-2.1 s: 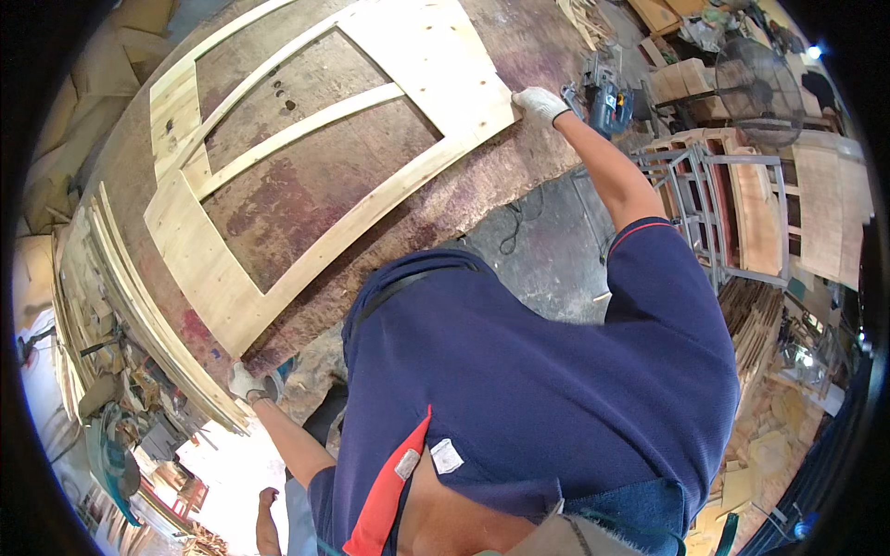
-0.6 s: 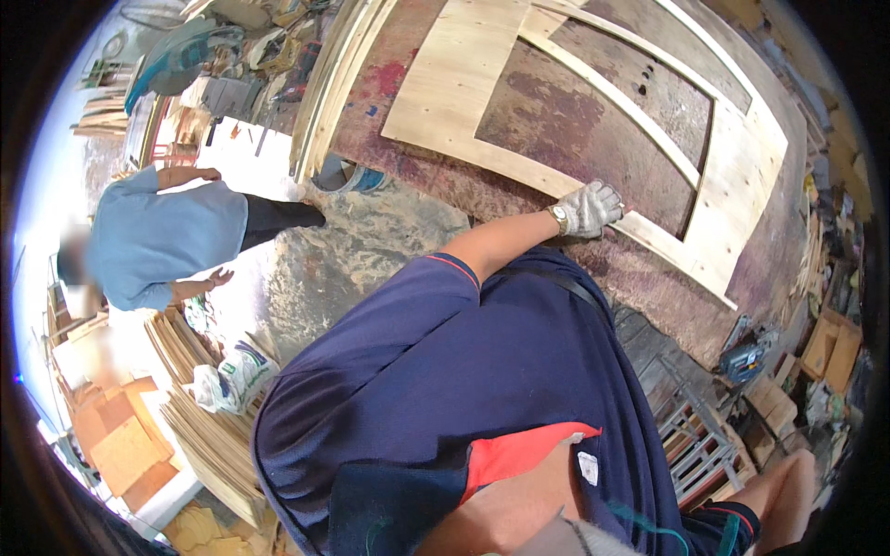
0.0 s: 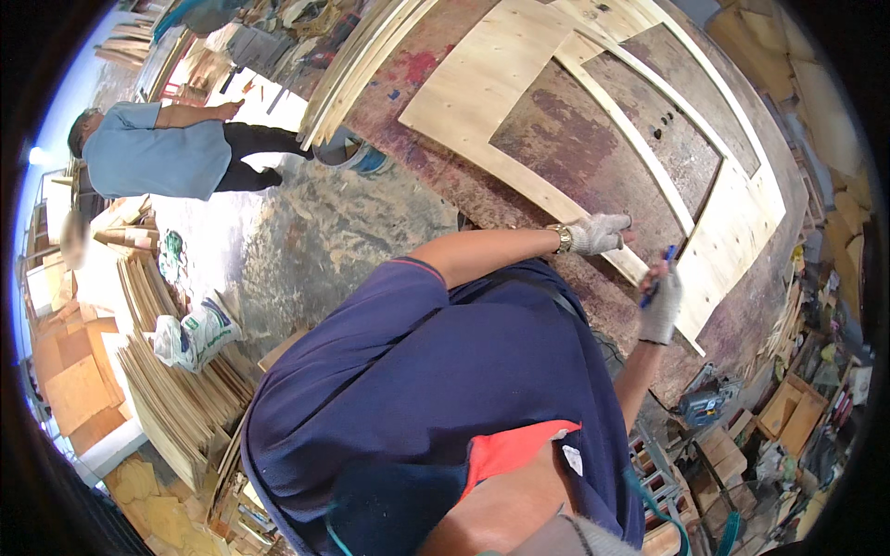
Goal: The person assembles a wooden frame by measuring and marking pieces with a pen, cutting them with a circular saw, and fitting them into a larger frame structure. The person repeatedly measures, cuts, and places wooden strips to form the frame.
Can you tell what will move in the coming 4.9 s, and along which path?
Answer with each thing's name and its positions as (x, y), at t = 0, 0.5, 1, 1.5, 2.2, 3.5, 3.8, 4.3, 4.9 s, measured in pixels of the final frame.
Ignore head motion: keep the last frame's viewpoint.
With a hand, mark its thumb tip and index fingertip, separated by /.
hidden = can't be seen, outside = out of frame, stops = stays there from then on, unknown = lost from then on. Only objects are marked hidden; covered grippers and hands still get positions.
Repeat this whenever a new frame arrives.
bundle of long wooden strips: (570, 222) (597, 246) (614, 258) (602, 250) (612, 259) (595, 253) (581, 232) stops
blue pen: (658, 275) (618, 273) (627, 344) (694, 370) (687, 347) (680, 350) (669, 312) (631, 268) (520, 276)
blue pen cap: (670, 254) (624, 262) (633, 237) (626, 265) (625, 268) (645, 272) (633, 261) (597, 257) (501, 275)
left hand: (632, 243)/(630, 228) (630, 268)/(628, 290) (636, 248)/(627, 245) (620, 273)/(630, 262) (621, 273)/(630, 265) (647, 276)/(650, 268) (632, 252)/(633, 256) (587, 252)/(595, 251) (484, 272)/(489, 255)
right hand: (666, 258)/(660, 251) (625, 281)/(613, 284) (629, 346)/(622, 347) (700, 370)/(697, 359) (692, 343)/(685, 341) (685, 343)/(679, 340) (676, 310)/(667, 304) (639, 265)/(627, 264) (535, 266)/(525, 272)

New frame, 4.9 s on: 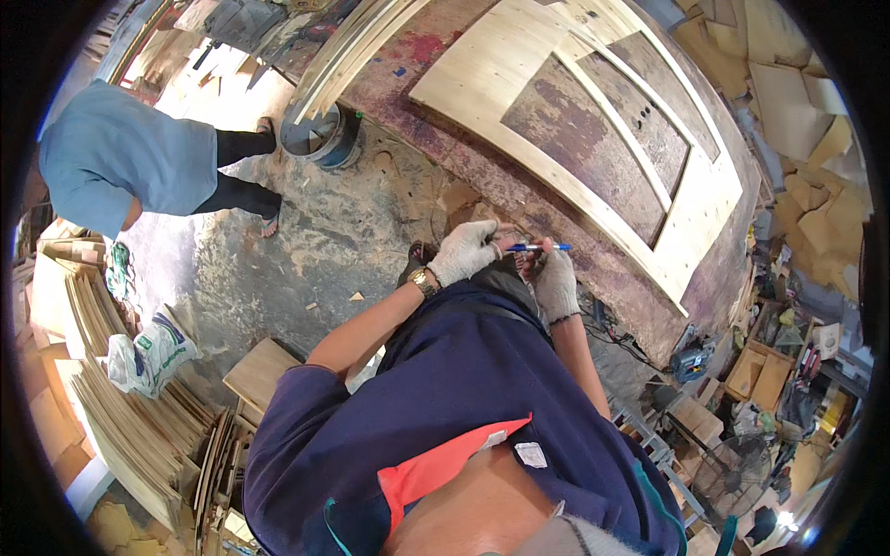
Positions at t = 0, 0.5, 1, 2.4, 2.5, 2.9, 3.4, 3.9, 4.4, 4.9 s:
bundle of long wooden strips: (570, 197) (576, 192) (575, 192) (470, 247) (470, 248) (474, 224) (520, 120) (502, 119) (487, 111) (462, 152)
long thin wooden strip: (359, 58) (359, 58) (359, 58) (359, 58) (359, 58) (359, 58) (359, 58) outside outside hidden
long thin wooden strip: hidden hidden hidden hidden hidden hidden outside outside outside (345, 38)
blue pen: (537, 247) (581, 312) (584, 319) hidden hidden hidden hidden hidden hidden hidden
blue pen cap: (517, 247) (565, 305) (567, 311) hidden hidden hidden hidden hidden hidden hidden
left hand: (507, 243)/(506, 228) (433, 106)/(414, 96) (433, 109)/(416, 97) (285, 222)/(292, 223) (284, 219)/(294, 220) (297, 172)/(310, 179) (353, 110)/(342, 86) (353, 117)/(352, 101) (400, 123)/(407, 113) (317, 121)/(314, 120)
right hand: (548, 238)/(537, 245) (596, 306)/(583, 307) (599, 315)/(586, 314) unknown

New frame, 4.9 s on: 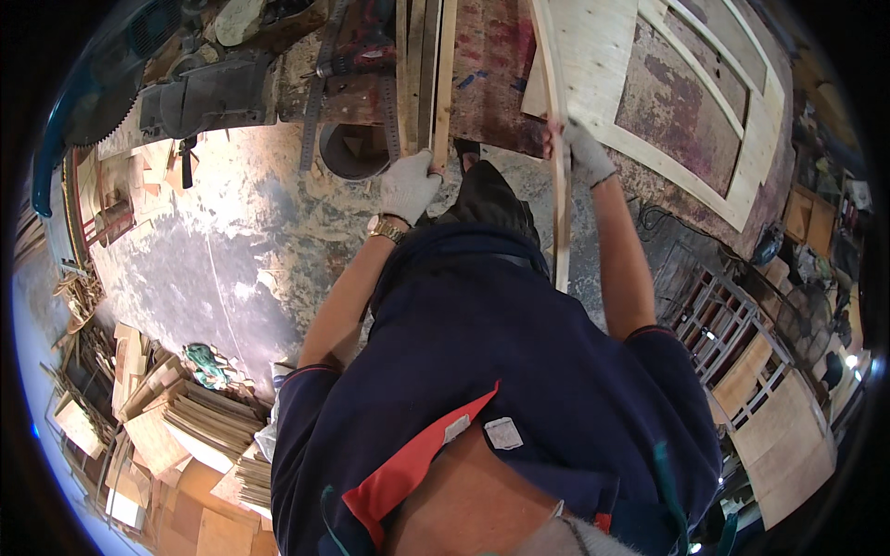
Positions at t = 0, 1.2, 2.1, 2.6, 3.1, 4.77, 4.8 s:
bundle of long wooden strips: (558, 118) (563, 79) (479, 30) (493, 160) (513, 156) (552, 85) (552, 88)
long thin wooden strip: (445, 69) (424, 42) (421, 13) (492, 176) (526, 202) hidden hidden
long thin wooden strip: (427, 69) (427, 69) (427, 69) (427, 69) (427, 69) (427, 2) (425, 6)
left hand: (441, 173)/(431, 170) (409, 90)/(430, 92) (361, 150)/(341, 146) (336, 213)/(329, 200) (325, 194)/(315, 180) (414, 115)/(420, 72) (413, 112)/(422, 73)
right hand: (548, 121)/(541, 121) (548, 125)/(548, 114) (579, 142)/(599, 120) (618, 153)/(614, 129) (601, 222)/(617, 201) (543, 180)/(544, 171) (541, 180)/(542, 171)

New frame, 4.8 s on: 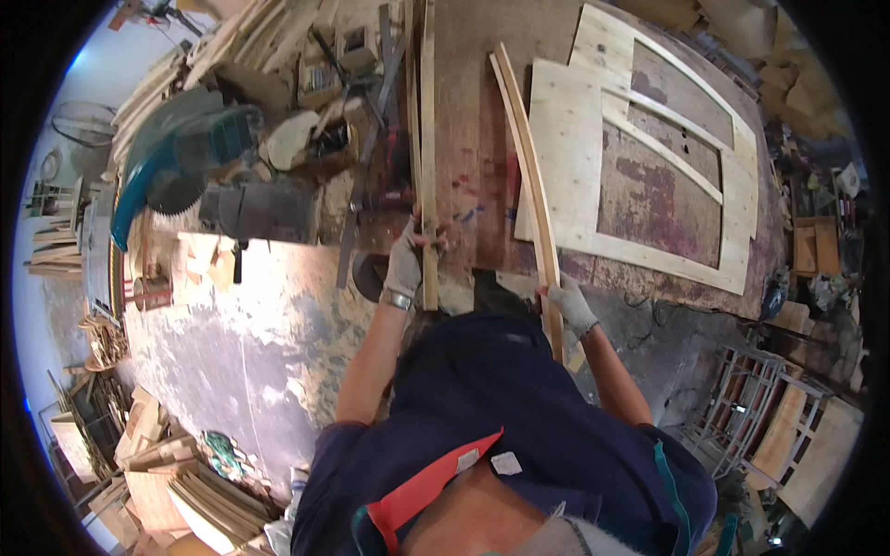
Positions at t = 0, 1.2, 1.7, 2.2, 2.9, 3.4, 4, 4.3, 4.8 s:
bundle of long wooden strips: (538, 206) (546, 209) (516, 218) (509, 223) (503, 251) (534, 318) (664, 299) (669, 252) (603, 87)
long thin wooden strip: (428, 150) (507, 182) (495, 198) (489, 220) hidden hidden hidden hidden hidden
left hand: (426, 237)/(432, 205) (544, 277)/(540, 267) (529, 314)/(508, 301) (525, 342)/(515, 333) (493, 317)/(480, 309) (524, 316)/(549, 306) (655, 330)/(657, 272) (669, 285)/(643, 199) (577, 206)/(532, 128)
right hand: (537, 288)/(539, 280) (547, 225)/(544, 223) (520, 262)/(527, 257) (512, 268)/(513, 258) (498, 332)/(503, 312) (542, 406)/(559, 375) (626, 402)/(660, 352) (746, 311)/(813, 169) (511, 118)/(544, 58)

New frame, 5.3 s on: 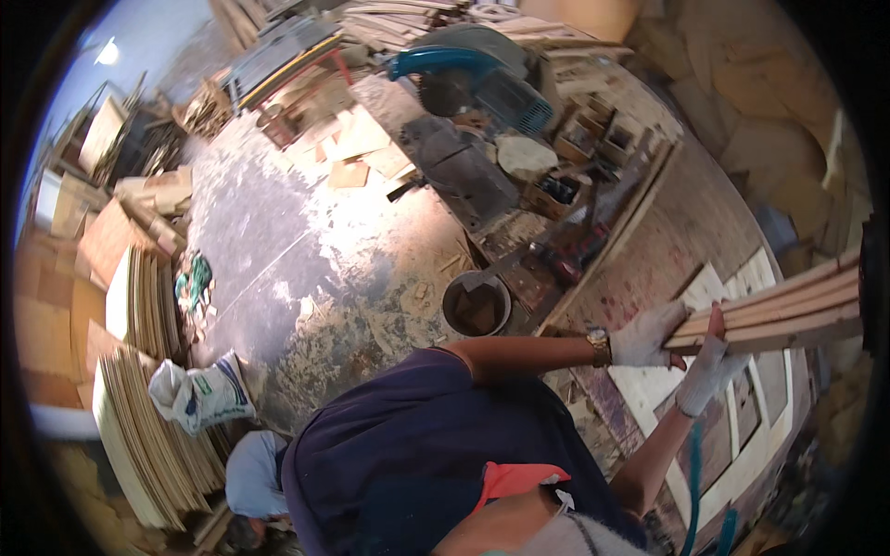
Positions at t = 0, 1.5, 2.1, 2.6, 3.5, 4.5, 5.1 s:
bundle of long wooden strips: (730, 327) (720, 372) (590, 499) (438, 407) (336, 194) (388, 28) (411, 35)
left hand: (682, 376)/(689, 314) (652, 380)/(660, 351) (561, 479)/(600, 458) (418, 384)/(435, 380) (346, 239)/(356, 197) (421, 60)/(408, 46) (434, 80)/(423, 65)
right hand: (719, 308)/(732, 304) (705, 355)/(727, 357) outside (486, 473)/(485, 456) (299, 164)/(344, 138) outside (377, 6)/outside

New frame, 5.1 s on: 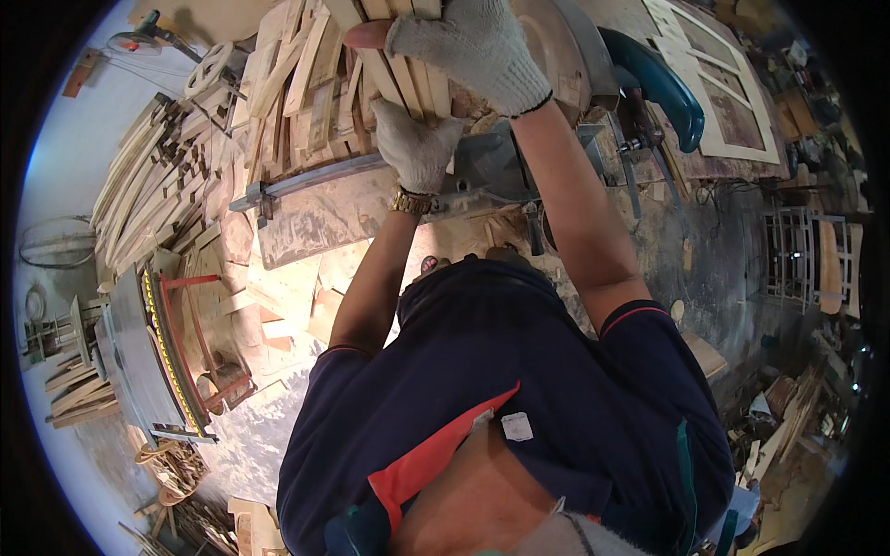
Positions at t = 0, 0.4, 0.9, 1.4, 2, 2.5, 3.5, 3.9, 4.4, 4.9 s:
bundle of long wooden strips: (406, 69) (413, 73) (536, 163) (510, 241) (468, 214) (486, 221) (501, 252) (521, 263) (543, 261) (505, 213)
small metal stop clamp: (259, 200) (259, 200) (259, 200) (259, 200) (259, 200) (259, 195) (220, 261) (222, 180) (378, 80) hidden
left hand: (463, 105)/(406, 107) (462, 109)/(409, 107) (452, 213)/(431, 185) (439, 260)/(437, 229) (402, 213)/(385, 196) (267, 190)/(249, 194) (228, 249)/(220, 252) (230, 182)/(215, 177) (383, 88)/(358, 70) (475, 256)/(473, 257)
right hand: (361, 44)/outside (372, 51)/(381, 14) (506, 244)/(506, 107) (590, 218)/(565, 224) (574, 200)/(564, 194) (582, 239)/(568, 238) (576, 271)/(565, 269) (569, 265)/(563, 266) (544, 252)/(535, 252) (526, 199)/(518, 202)

